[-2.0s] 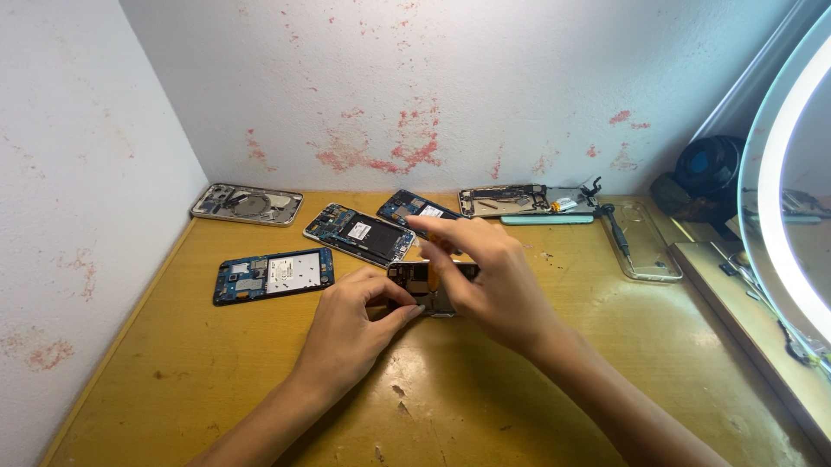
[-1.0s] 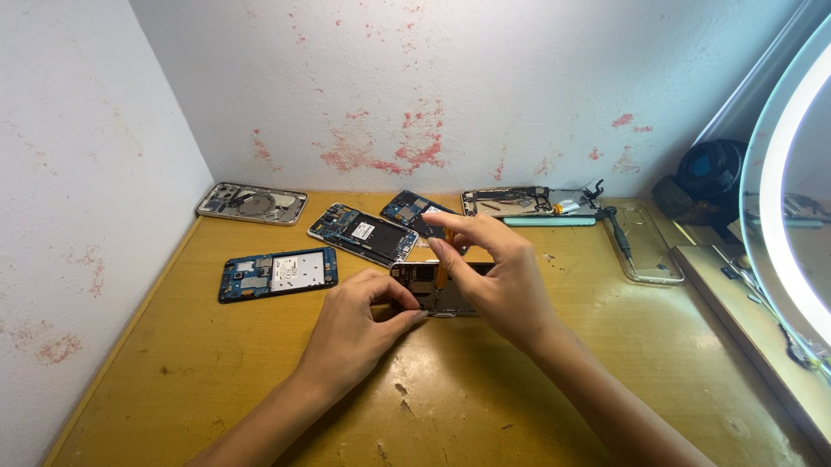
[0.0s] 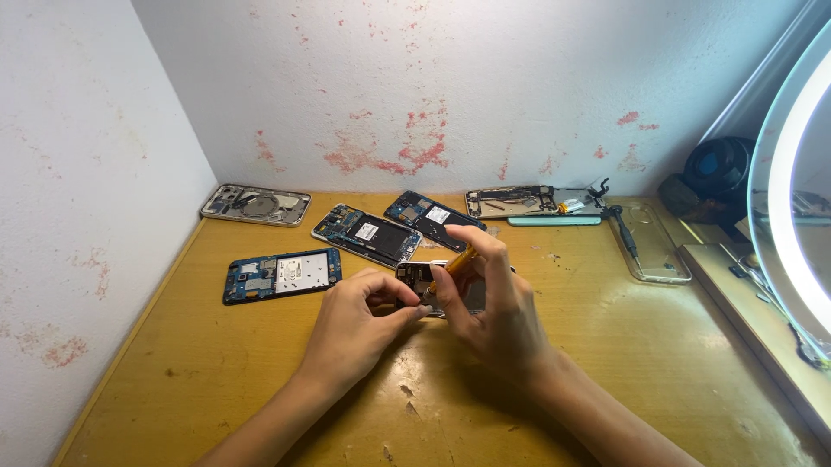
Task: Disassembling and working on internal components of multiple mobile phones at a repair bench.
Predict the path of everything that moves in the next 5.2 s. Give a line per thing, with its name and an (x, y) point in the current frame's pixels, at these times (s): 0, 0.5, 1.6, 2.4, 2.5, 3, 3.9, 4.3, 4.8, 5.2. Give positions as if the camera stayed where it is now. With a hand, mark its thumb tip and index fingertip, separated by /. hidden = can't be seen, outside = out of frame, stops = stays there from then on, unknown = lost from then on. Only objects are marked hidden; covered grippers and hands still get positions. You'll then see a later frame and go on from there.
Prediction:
left hand: (422, 309)/(412, 305) (422, 309)/(412, 305) (424, 310)/(414, 304) (411, 314)/(402, 268) (412, 315)/(403, 267) (413, 313)/(400, 268) (412, 310)/(401, 271) (413, 313)/(402, 271) (411, 308)/(404, 271) (402, 288)/(402, 276)
right hand: (437, 272)/(459, 228) (435, 276)/(458, 231) (430, 277)/(441, 228) (429, 273)/(437, 230) (430, 273)/(438, 231) (434, 270)/(442, 226) (435, 270)/(442, 226) (436, 270)/(444, 226) (436, 270)/(444, 225) (428, 273)/(438, 229)

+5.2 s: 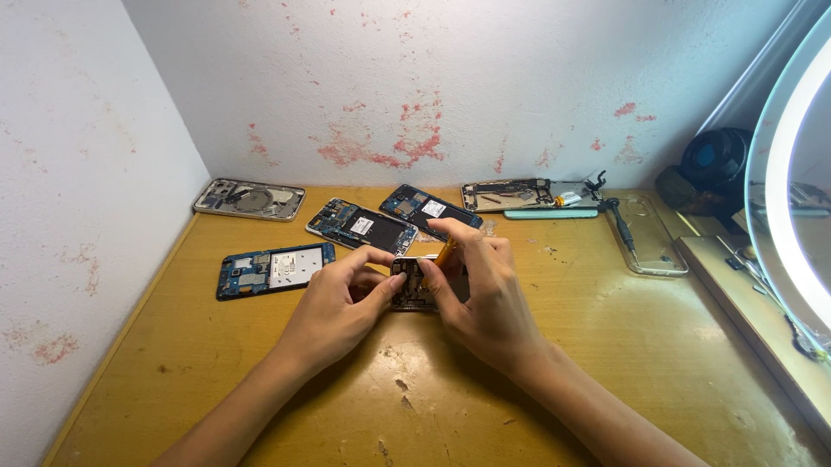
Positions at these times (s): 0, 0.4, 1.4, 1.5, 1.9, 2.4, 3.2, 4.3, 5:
gold precision screwdriver: (443, 256) (437, 256) (418, 262) (418, 259) (469, 226) (479, 218) (719, 273) (599, 224) (601, 226)
opened phone with empty silver battery bay: (426, 285) (420, 287) (438, 284) (437, 286) (446, 280) (390, 229) (439, 281) (465, 308) (465, 305)
white plastic phone stand: hidden hidden hidden hidden hidden (442, 279) (654, 288) (675, 295) (675, 295)
left hand: (398, 282)/(399, 270) (398, 281)/(400, 269) (398, 281)/(406, 263) (400, 281)/(407, 262) (396, 276)/(397, 269) (334, 233)/(335, 217) (395, 279)/(399, 244) (434, 345)/(415, 279) (432, 334)/(412, 277)
right hand: (425, 266)/(434, 222) (420, 268)/(425, 221) (409, 247)/(400, 213) (416, 242)/(399, 203) (486, 194)/(479, 152) (460, 258)/(456, 242) (659, 291)/(679, 281) (589, 221)/(615, 166) (590, 225)/(612, 185)

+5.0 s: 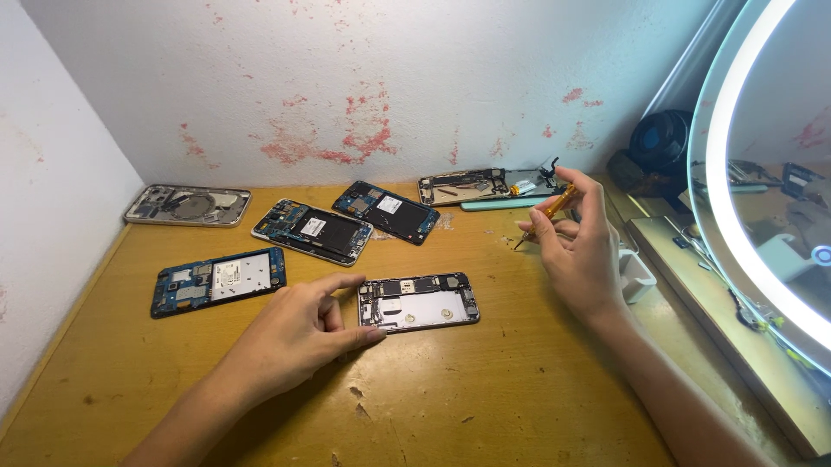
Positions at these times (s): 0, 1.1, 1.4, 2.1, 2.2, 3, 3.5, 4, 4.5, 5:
gold precision screwdriver: (549, 213) (410, 262) (417, 265) (423, 264) (422, 264) (420, 264) (420, 264) (423, 262) (401, 277) (386, 282)
opened phone with empty silver battery bay: (418, 302) (401, 305) (400, 309) (405, 309) (405, 307) (404, 308) (404, 308) (403, 308) (414, 308) (416, 306)
left hand: (383, 336)/(363, 277) (385, 336)/(376, 273) (382, 330)/(379, 288) (380, 324)/(370, 314) (378, 322)/(370, 314) (371, 320)/(367, 313) (372, 321)/(366, 313) (373, 323)/(365, 317) (355, 300)/(353, 302) (357, 306)/(356, 301)
right hand: (539, 213)/(558, 170) (397, 265)/(416, 223) (405, 266)/(423, 221) (409, 261)/(431, 219) (410, 261)/(432, 219) (405, 268)/(428, 218) (405, 269)/(427, 218) (405, 267)/(427, 218) (380, 292)/(390, 243) (368, 307)/(367, 243)

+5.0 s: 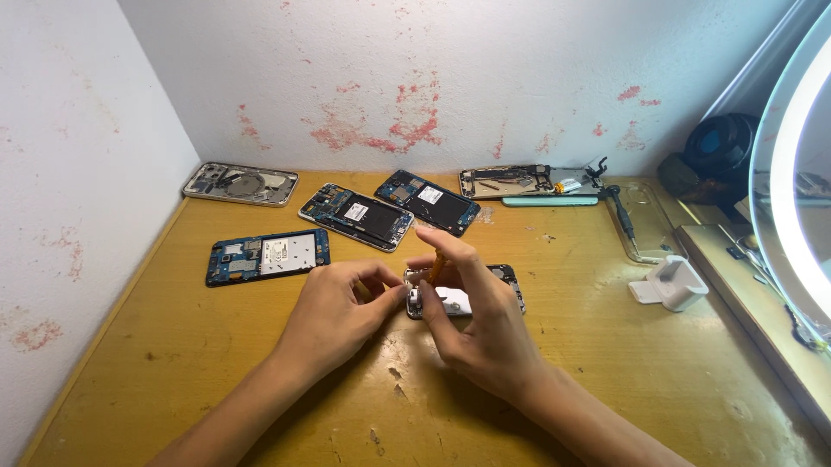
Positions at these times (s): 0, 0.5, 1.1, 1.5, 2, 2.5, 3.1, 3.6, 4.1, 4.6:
gold precision screwdriver: (438, 267) (434, 267) (435, 264) (435, 265) (435, 270) (462, 252) (464, 255) (465, 254) (468, 251) (454, 256)
left hand: (402, 290)/(401, 286) (405, 294)/(402, 290) (408, 297)/(403, 290) (409, 295)/(400, 292) (406, 293)/(403, 287) (413, 302)/(407, 294) (415, 301)/(411, 293) (415, 299)/(409, 291) (409, 296)/(404, 287) (401, 290)/(398, 283)
right hand: (417, 291)/(423, 227) (418, 288)/(419, 230) (424, 284)/(423, 226) (415, 283)/(413, 233) (418, 283)/(424, 228) (437, 270)/(473, 208) (437, 272)/(471, 211) (437, 273)/(470, 216) (439, 268)/(476, 204) (427, 273)/(449, 214)

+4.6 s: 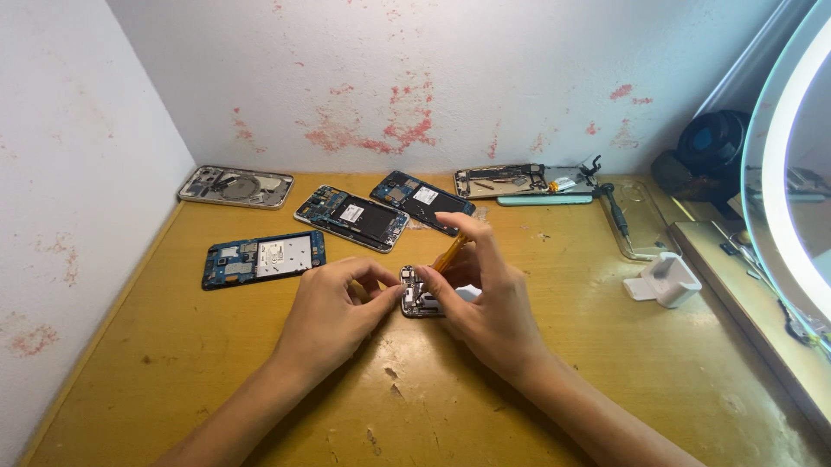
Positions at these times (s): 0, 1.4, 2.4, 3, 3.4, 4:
gold precision screwdriver: (448, 256) (429, 262) (424, 258) (422, 264) (455, 251) (444, 259)
right hand: (421, 272)/(443, 214) (410, 278)/(405, 227) (423, 265)/(406, 212) (405, 282)/(397, 223) (433, 262)/(461, 207) (422, 276)/(450, 219)

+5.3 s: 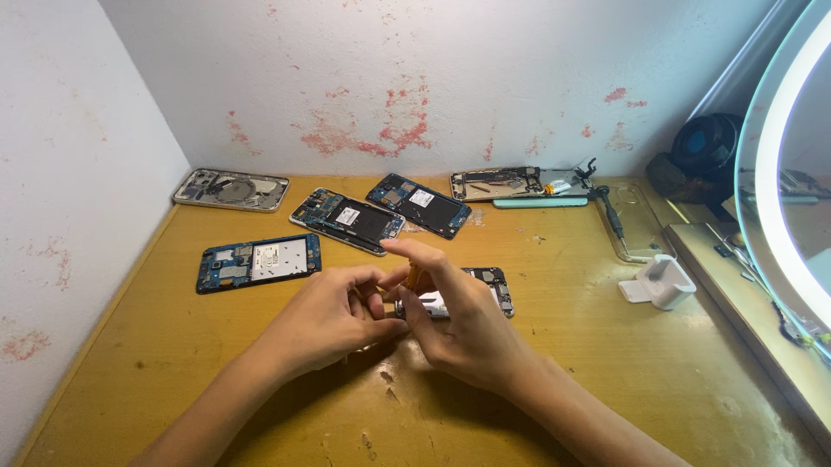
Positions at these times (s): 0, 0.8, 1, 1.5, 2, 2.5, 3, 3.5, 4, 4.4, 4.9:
gold precision screwdriver: (414, 279) (408, 282) (403, 283) (574, 206) (576, 208) (473, 253) (466, 261) (464, 261) (477, 252) (499, 240) (495, 244)
left hand: (399, 329)/(385, 312) (399, 319)/(400, 304) (399, 319)/(400, 304) (405, 308)/(395, 302) (402, 305)/(394, 295) (420, 318)/(420, 282) (422, 320)/(413, 311) (417, 320)/(411, 313) (426, 323)/(417, 295) (420, 319)/(415, 293) (421, 317)/(414, 300)
right hand: (399, 298)/(393, 237) (395, 299)/(386, 250) (395, 301)/(389, 251) (556, 208)/(576, 167) (559, 210)/(578, 171) (463, 252)/(478, 216) (452, 265)/(467, 223) (445, 272)/(463, 228) (452, 267)/(478, 212) (479, 249)/(494, 198) (475, 253)/(489, 203)

